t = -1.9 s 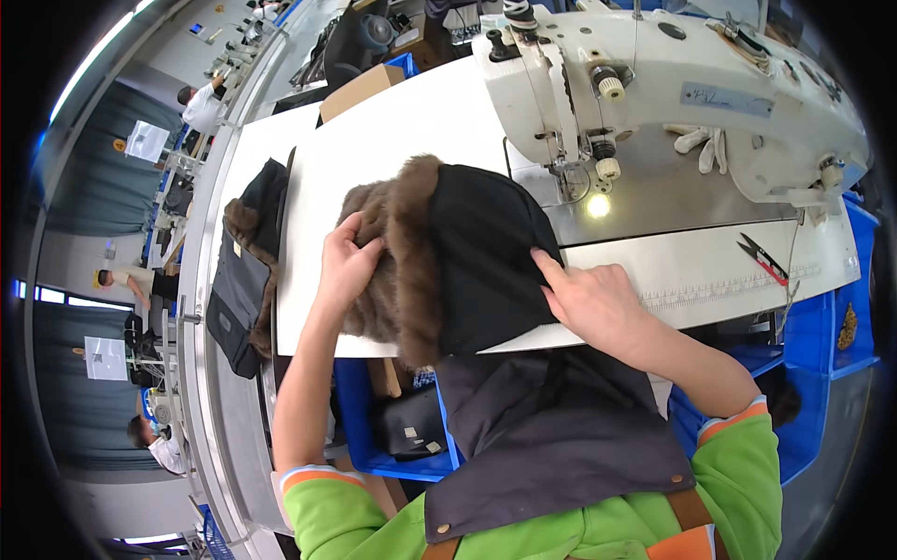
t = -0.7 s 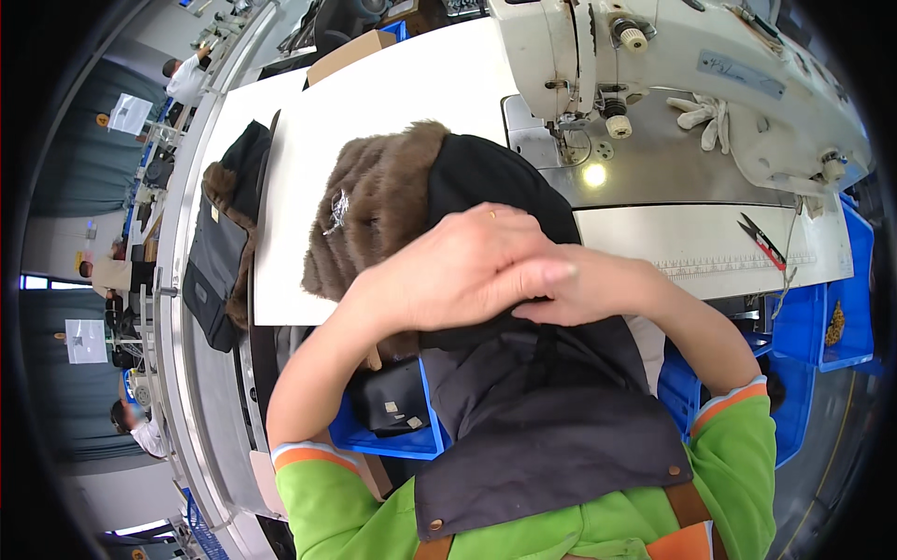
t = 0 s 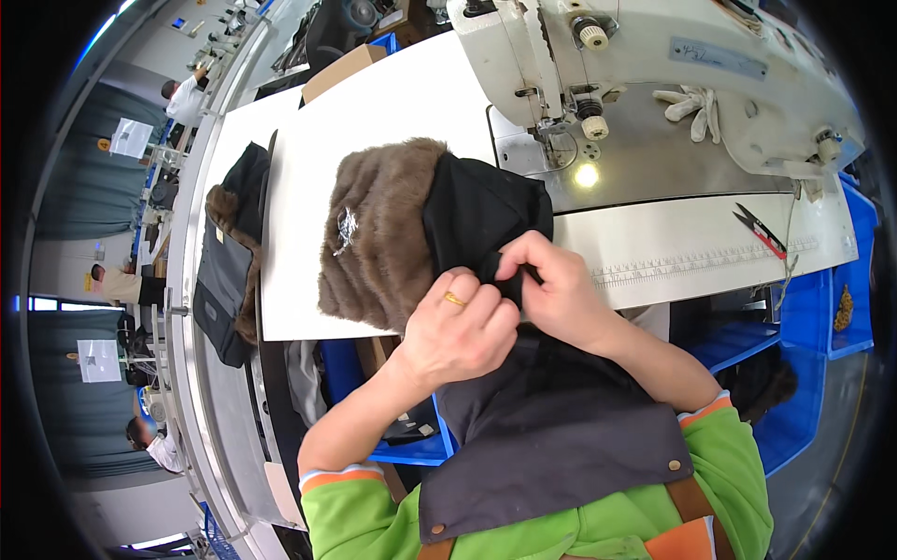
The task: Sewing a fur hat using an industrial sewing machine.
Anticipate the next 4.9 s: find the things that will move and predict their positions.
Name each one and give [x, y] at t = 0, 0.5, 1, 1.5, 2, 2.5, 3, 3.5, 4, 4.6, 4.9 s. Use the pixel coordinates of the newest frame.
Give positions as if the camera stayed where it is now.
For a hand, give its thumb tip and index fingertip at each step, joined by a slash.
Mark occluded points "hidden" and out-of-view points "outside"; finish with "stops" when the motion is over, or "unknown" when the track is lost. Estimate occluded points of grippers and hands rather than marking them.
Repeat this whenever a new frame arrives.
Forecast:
brown fur hat with black lining: [425, 231] [422, 226] [418, 226] [418, 223] [412, 221] [389, 208] [398, 217] [411, 209] [438, 257] [414, 217] [415, 211]
left hand: [500, 316]/[491, 316] [491, 283]/[513, 226] [494, 284]/[519, 261] [492, 280]/[511, 245] [486, 278]/[504, 259] [453, 240]/[451, 232] [509, 201]/[503, 199] [528, 194]/[531, 190] [498, 194]/[499, 185] [533, 221]/[537, 211] [533, 214]/[537, 206]
right hand: [519, 271]/[511, 270] [530, 267]/[535, 265] [719, 414]/[724, 409] [541, 288]/[550, 268] [550, 281]/[556, 275] [513, 288]/[522, 262] [513, 250]/[508, 258] [549, 195]/[550, 198] [542, 186]/[551, 203] [546, 184]/[547, 191] [579, 192]/[565, 180]

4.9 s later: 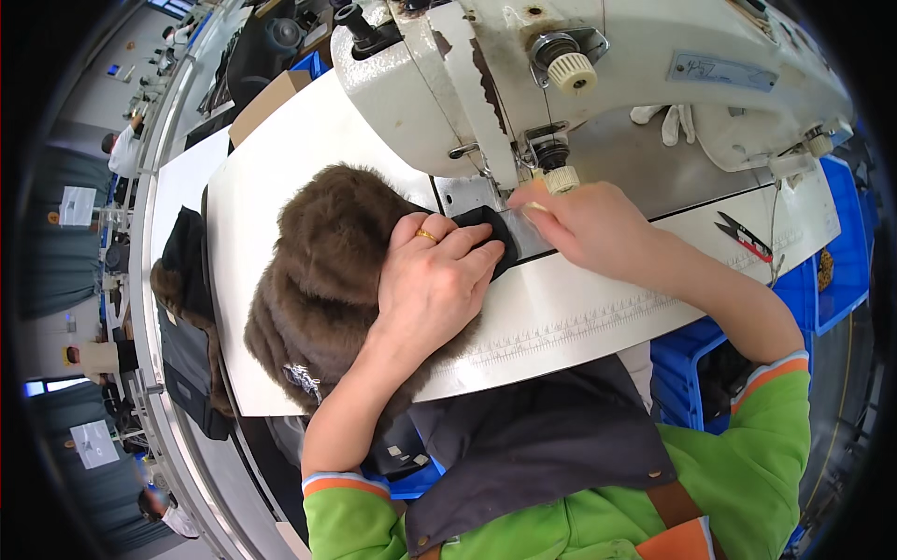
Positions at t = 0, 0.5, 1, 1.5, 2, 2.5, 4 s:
left hand: [490, 257]/[494, 248] [488, 244]/[494, 234] [486, 225]/[489, 216] [486, 235]/[493, 218] [484, 228]/[493, 213] [499, 240]/[499, 211] [509, 227]/[500, 232]
right hand: [539, 221]/[522, 207] [544, 239]/[519, 220] [550, 223]/[519, 196] [552, 245]/[528, 226] [546, 254]/[528, 239] [553, 245]/[533, 233] [528, 215]/[502, 196]

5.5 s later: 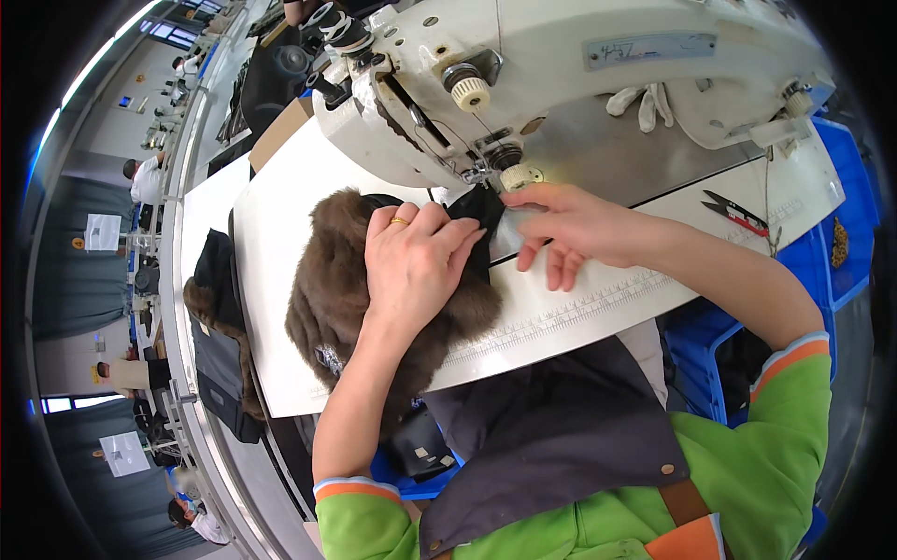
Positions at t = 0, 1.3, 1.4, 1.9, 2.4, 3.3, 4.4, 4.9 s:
brown fur hat with black lining: [362, 294] [372, 292] [383, 291] [410, 315] [418, 346] [413, 322] [416, 348] [410, 319]
left hand: [475, 236]/[471, 228] [430, 217]/[435, 191] [431, 208]/[439, 186] [461, 239]/[447, 203] [472, 261]/[494, 244] [442, 261]/[443, 248] [464, 273]/[479, 244] [461, 237]/[454, 233]
right hand: [528, 225]/[515, 207] [472, 258]/[465, 243] [461, 263]/[458, 245] [473, 252]/[477, 265] [487, 245]/[487, 247] [497, 231]/[482, 223] [495, 229]/[493, 212] [502, 213]/[497, 231]

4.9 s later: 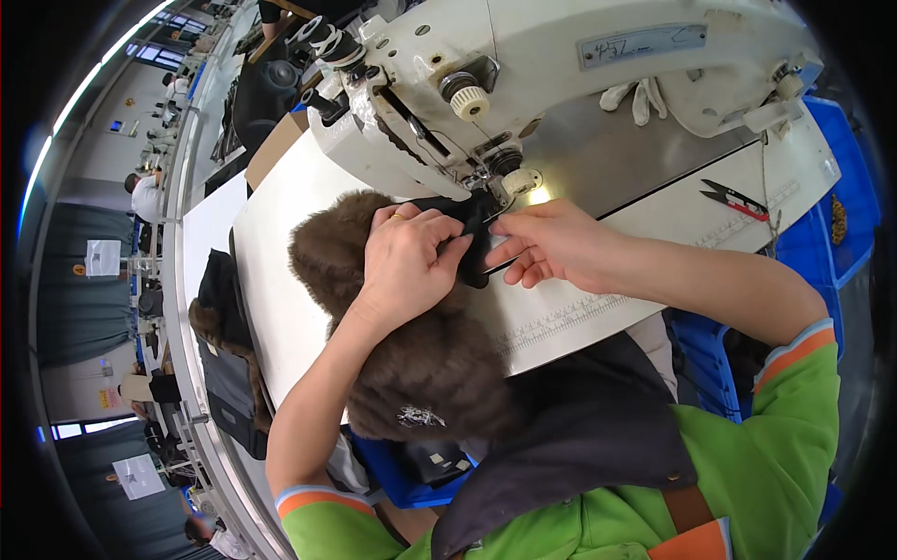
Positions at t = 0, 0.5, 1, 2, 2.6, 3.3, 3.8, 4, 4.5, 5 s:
brown fur hat with black lining: [418, 329] [420, 335] [407, 322] [404, 324] [401, 326] [399, 322] [403, 319] [398, 324] [391, 319] [390, 319]
left hand: [462, 244]/[455, 241] [472, 246]/[466, 242] [492, 250]/[492, 245] [397, 176]/[395, 153] [488, 238]/[489, 233] [478, 229]/[470, 226] [472, 233]/[455, 232] [470, 237]/[457, 233] [485, 239]/[484, 230] [476, 233]/[478, 219]
right hand: [501, 218]/[497, 235] [498, 213]/[500, 234] [532, 218]/[538, 212] [535, 256]/[507, 244] [532, 267]/[516, 255] [535, 271]/[523, 260] [533, 272]/[517, 261] [533, 270]/[517, 259] [540, 271]/[523, 259] [540, 261]/[520, 246]

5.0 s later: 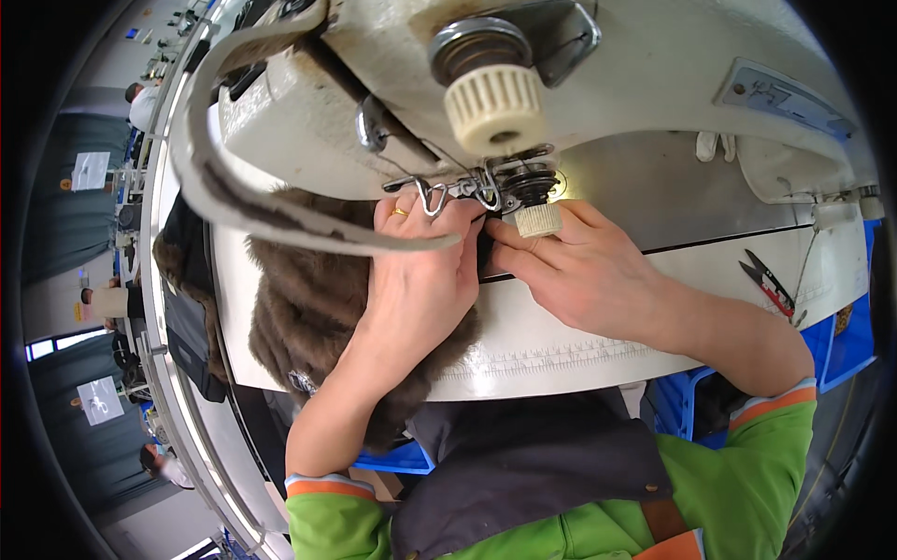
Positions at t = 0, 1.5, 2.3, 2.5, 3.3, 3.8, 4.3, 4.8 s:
brown fur hat with black lining: [348, 308] [357, 295] [361, 313] [354, 308] [374, 300] [373, 302] [376, 290] [375, 293]
left hand: [470, 226]/[476, 209] [468, 232]/[479, 220] [441, 228]/[472, 205] [447, 224]/[475, 205] [433, 216]/[443, 176] [439, 220]/[453, 180] [441, 207]/[461, 168] [441, 208]/[463, 170]
right hand: [537, 277]/[519, 255] [538, 259]/[530, 240] [533, 266]/[515, 246] [531, 260]/[507, 249] [476, 238]/[464, 228] [472, 221]/[470, 236] [471, 223]/[474, 217] [466, 214]/[468, 223]

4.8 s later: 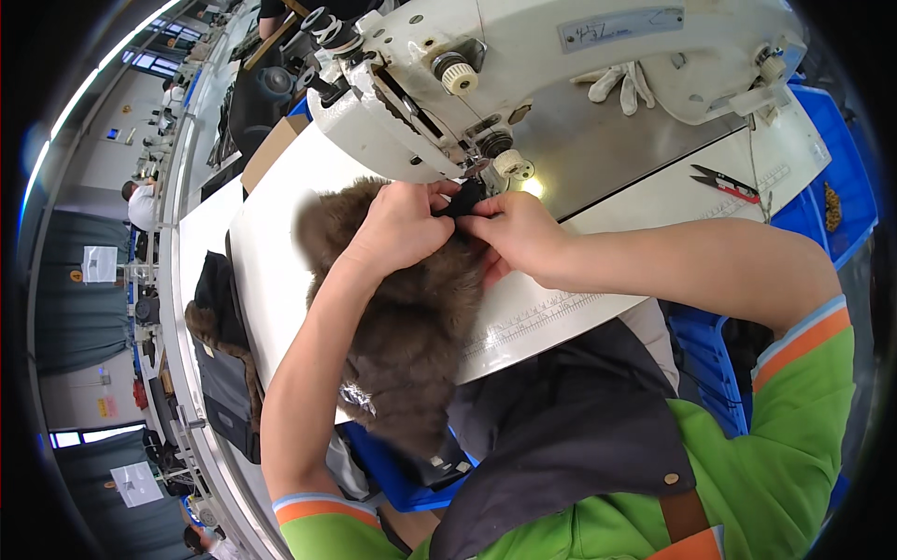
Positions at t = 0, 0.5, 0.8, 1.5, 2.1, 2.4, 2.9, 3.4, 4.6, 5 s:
brown fur hat with black lining: [404, 305] [404, 311] [418, 320] [417, 319] [428, 326] [423, 323] [421, 326] [423, 323] [421, 329] [422, 331]
left hand: [443, 219]/[452, 189] [451, 208]/[443, 194] [440, 210]/[446, 176] [444, 195]/[440, 176] [440, 226]/[428, 233] [442, 230]/[438, 218] [449, 220]/[446, 206] [449, 227]/[446, 206] [441, 229]/[439, 214] [447, 212]/[443, 195]
right hand: [463, 218]/[468, 229] [492, 209]/[496, 220] [480, 212]/[485, 223] [458, 227]/[481, 234] [465, 227]/[478, 243] [466, 232]/[479, 247] [471, 231]/[482, 248] [469, 233]/[476, 249] [466, 225]/[480, 235] [463, 227]/[478, 236]

